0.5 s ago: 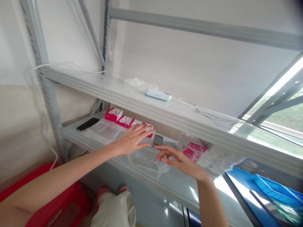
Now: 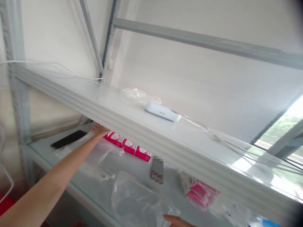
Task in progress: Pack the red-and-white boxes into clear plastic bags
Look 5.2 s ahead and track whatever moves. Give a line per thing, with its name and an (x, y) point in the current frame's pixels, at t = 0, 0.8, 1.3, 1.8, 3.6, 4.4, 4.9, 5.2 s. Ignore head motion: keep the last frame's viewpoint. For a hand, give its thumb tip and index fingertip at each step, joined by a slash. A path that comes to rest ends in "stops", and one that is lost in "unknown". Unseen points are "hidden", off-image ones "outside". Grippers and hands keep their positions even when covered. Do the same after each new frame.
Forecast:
red-and-white box: (93, 170) hidden hidden hidden (137, 206) outside outside (127, 221)
clear plastic bag: (141, 201) (141, 201) (141, 201) (141, 201) (136, 205) (129, 219) (127, 208) (126, 203)

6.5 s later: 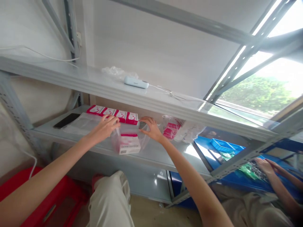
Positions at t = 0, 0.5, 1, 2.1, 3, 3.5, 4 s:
red-and-white box: (129, 144) (130, 143) (129, 145) (130, 149) stops
clear plastic bag: (129, 140) (128, 138) (129, 141) (130, 146) (132, 147) stops
left hand: (116, 126)/(119, 127) (116, 121)/(117, 119) (136, 125)/(138, 126) (129, 136)/(130, 138) (134, 142)/(136, 140) (134, 138)/(133, 141) (131, 133)/(132, 137)
right hand: (139, 130)/(139, 122) (143, 127)/(140, 133) unknown

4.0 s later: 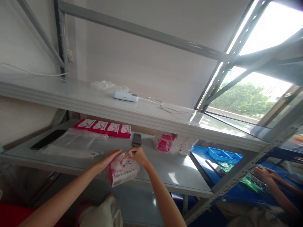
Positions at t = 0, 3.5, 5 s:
red-and-white box: (123, 172) (164, 146) (163, 146)
clear plastic bag: (123, 168) (165, 146) (163, 144)
left hand: (122, 151)/(123, 155) (175, 140)/(179, 139) (86, 146)/(88, 147)
right hand: (128, 155)/(126, 156) (170, 141)/(172, 137) (154, 161)/(154, 157)

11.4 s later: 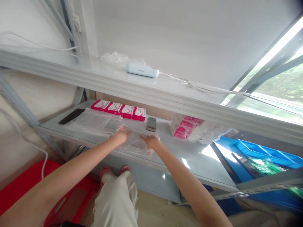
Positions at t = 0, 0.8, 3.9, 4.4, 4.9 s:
red-and-white box: (139, 113) (139, 113) (135, 153) (126, 163) (147, 155)
clear plastic bag: (134, 142) (134, 140) (130, 156) stops

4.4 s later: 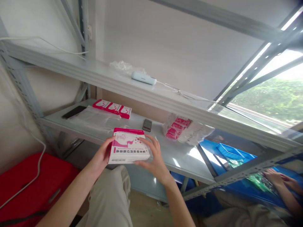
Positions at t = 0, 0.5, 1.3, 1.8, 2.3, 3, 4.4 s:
red-and-white box: (129, 146) (144, 143) (144, 132) (138, 126) (134, 133) (130, 139) (134, 133)
clear plastic bag: (133, 139) (133, 139) (133, 139) (133, 139) (133, 139) (133, 139) (137, 124)
left hand: (118, 135)/(124, 137) (127, 136)/(129, 132) (126, 141)/(128, 143) (122, 137)/(122, 136) (132, 136)/(135, 123) (130, 144)/(134, 129) (123, 117)/(123, 120)
right hand: (136, 165)/(140, 140) (151, 143)/(149, 134) (147, 131)/(150, 128) (143, 124)/(141, 125) (137, 133)/(139, 127) (141, 133)/(139, 127) (151, 128)/(150, 130)

